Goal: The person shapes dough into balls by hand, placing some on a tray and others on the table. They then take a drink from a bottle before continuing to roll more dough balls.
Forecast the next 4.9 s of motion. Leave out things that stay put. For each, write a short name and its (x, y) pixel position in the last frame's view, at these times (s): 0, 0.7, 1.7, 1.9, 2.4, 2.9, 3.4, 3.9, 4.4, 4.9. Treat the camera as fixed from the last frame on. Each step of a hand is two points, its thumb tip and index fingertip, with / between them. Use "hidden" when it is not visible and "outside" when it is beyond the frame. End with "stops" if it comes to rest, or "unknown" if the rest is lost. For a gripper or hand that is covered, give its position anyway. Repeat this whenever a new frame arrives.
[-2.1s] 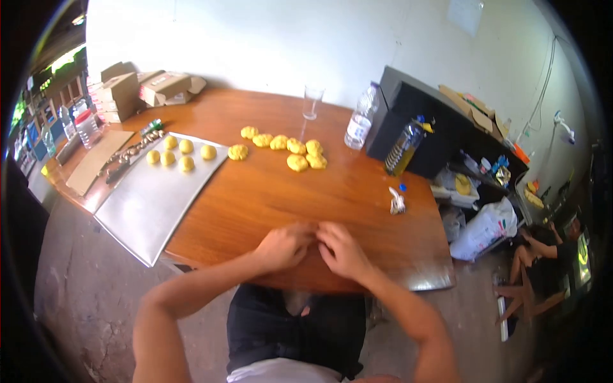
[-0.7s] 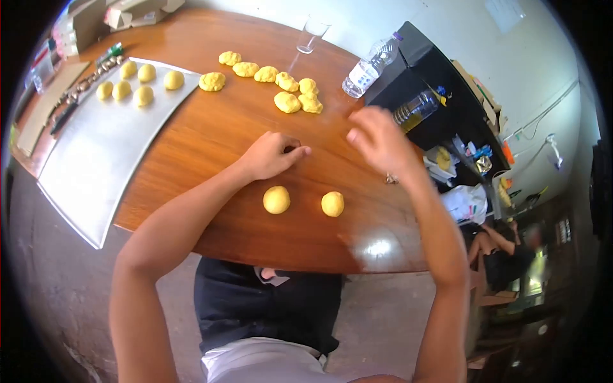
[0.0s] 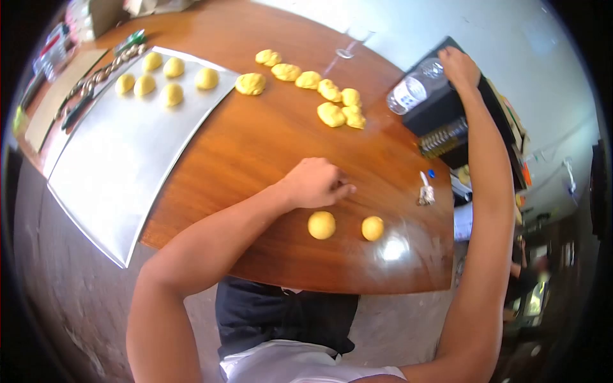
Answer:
clear plastic water bottle: (418, 86) (342, 357) (480, 382) (510, 376) (523, 375) (397, 344) (326, 330) (307, 334) (303, 332) (311, 325)
purple bottle cap: hidden hidden hidden hidden (311, 323) (350, 327) (417, 325) (382, 316) (382, 326) (381, 315)
left hand: (349, 191)/(338, 189) outside/(379, 325) unknown

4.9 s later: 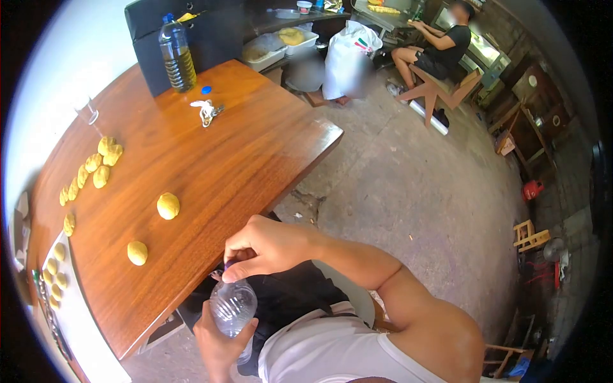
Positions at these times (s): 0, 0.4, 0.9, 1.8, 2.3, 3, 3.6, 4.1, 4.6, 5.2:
clear plastic water bottle: (234, 311) (82, 277) (87, 86) (125, 87) stops
purple bottle cap: (232, 265) (103, 136) (63, 42) hidden hidden hidden hidden hidden hidden hidden
yellow dough ball: (169, 206) (169, 206) (169, 206) (169, 206) (163, 199) (171, 220) (163, 211) (158, 205) (178, 187) (173, 191)
left hand: (255, 322)/(226, 305) (60, 268)/(47, 229) (92, 63)/(73, 72) (110, 197)/(110, 196) (116, 210)/(118, 207) stops
right hand: (230, 282)/(233, 266) (225, 169)/(227, 170) (229, 166)/(234, 170) (211, 182)/(209, 177) (167, 201)/(157, 189) (178, 229)/(163, 216) (163, 236)/(150, 222) (148, 210)/(140, 192) (168, 192)/(158, 176) (165, 198)/(155, 182)

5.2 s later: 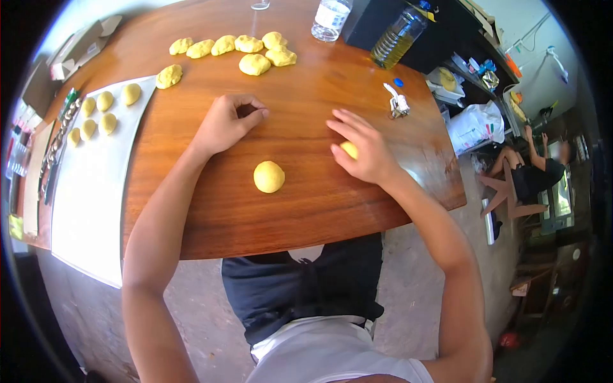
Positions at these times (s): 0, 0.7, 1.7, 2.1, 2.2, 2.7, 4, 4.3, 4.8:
yellow dough ball: (269, 176) (257, 202) (274, 157) (280, 144) hidden hidden hidden (269, 202) (267, 212)
yellow dough ball: (350, 150) (344, 137) (342, 137) (336, 131) (338, 135) (338, 133) (335, 134) stops
left hand: (262, 114)/(260, 114) (271, 206)/(275, 187) (303, 173)/(311, 150) (293, 144)/(295, 120) (302, 194)/(309, 166) (301, 203)/(310, 178) (300, 147)/(302, 123) (272, 199)/(276, 175) (269, 211)/(273, 184)
right hand: (332, 148)/(331, 125) (330, 142)/(328, 129) (329, 141)/(330, 131) (322, 131)/(323, 127) (326, 132)/(329, 130) (325, 132)/(326, 130) stops

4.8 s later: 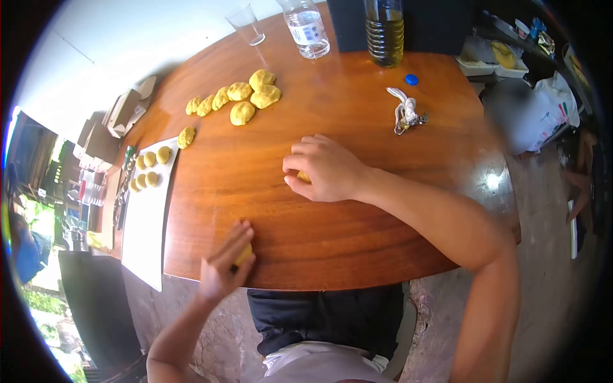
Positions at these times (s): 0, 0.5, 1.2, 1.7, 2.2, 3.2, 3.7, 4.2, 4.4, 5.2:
yellow dough ball: (242, 255) (245, 256) (239, 224) (235, 201) (240, 203) (250, 200) (247, 193) (243, 202) (242, 206) (232, 212)
left hand: (247, 253)/(250, 231) (246, 256)/(249, 237) (255, 190)/(257, 164) (247, 188)/(250, 165) (251, 189)/(254, 167) (262, 193)/(262, 168) (262, 184)/(262, 163) (258, 180)/(255, 163) (255, 219)/(241, 174) (267, 208)/(265, 191)

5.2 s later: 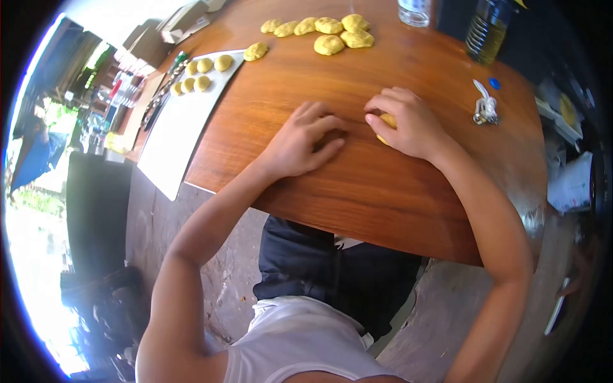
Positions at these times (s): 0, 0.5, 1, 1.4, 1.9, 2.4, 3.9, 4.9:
yellow dough ball: (295, 132) (286, 134) (292, 137) (282, 159) (282, 156) (288, 162) (293, 182) (301, 180)
left hand: (335, 140)/(339, 122) (301, 130)/(307, 110) (307, 135)/(315, 115) (295, 161)/(304, 143) (298, 160)/(302, 139) (297, 163)/(298, 151) (305, 177)/(306, 162) (312, 179)/(326, 158)

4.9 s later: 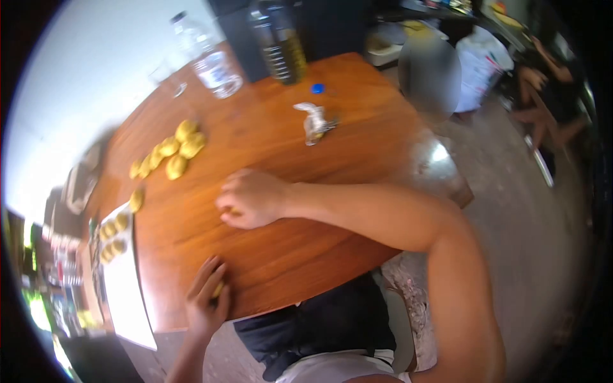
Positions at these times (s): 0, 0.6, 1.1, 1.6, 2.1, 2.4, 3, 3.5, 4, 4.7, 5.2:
yellow dough ball: (216, 290) (213, 289) hidden hidden hidden (207, 289) (208, 290) (206, 276) (219, 285) (195, 265) (214, 253)
left hand: (223, 285)/(220, 263) (217, 291)/(214, 266) (224, 280)/(224, 259) (217, 262)/(221, 239) (207, 235)/(210, 212) (208, 287)/(205, 267) (210, 286)/(205, 271) (213, 275)/(205, 266) (225, 282)/(217, 278) (202, 254)/(197, 249) (197, 295)/(184, 278)
right hand: (227, 217)/(233, 210) (227, 220)/(238, 212) (214, 175)/(231, 188) (213, 174)/(226, 185) (213, 173)/(230, 187) (212, 174)/(225, 186) (215, 175)/(227, 186) (217, 177)/(231, 185) (217, 177)/(232, 185) (216, 181)/(232, 188) (221, 174)/(232, 182)

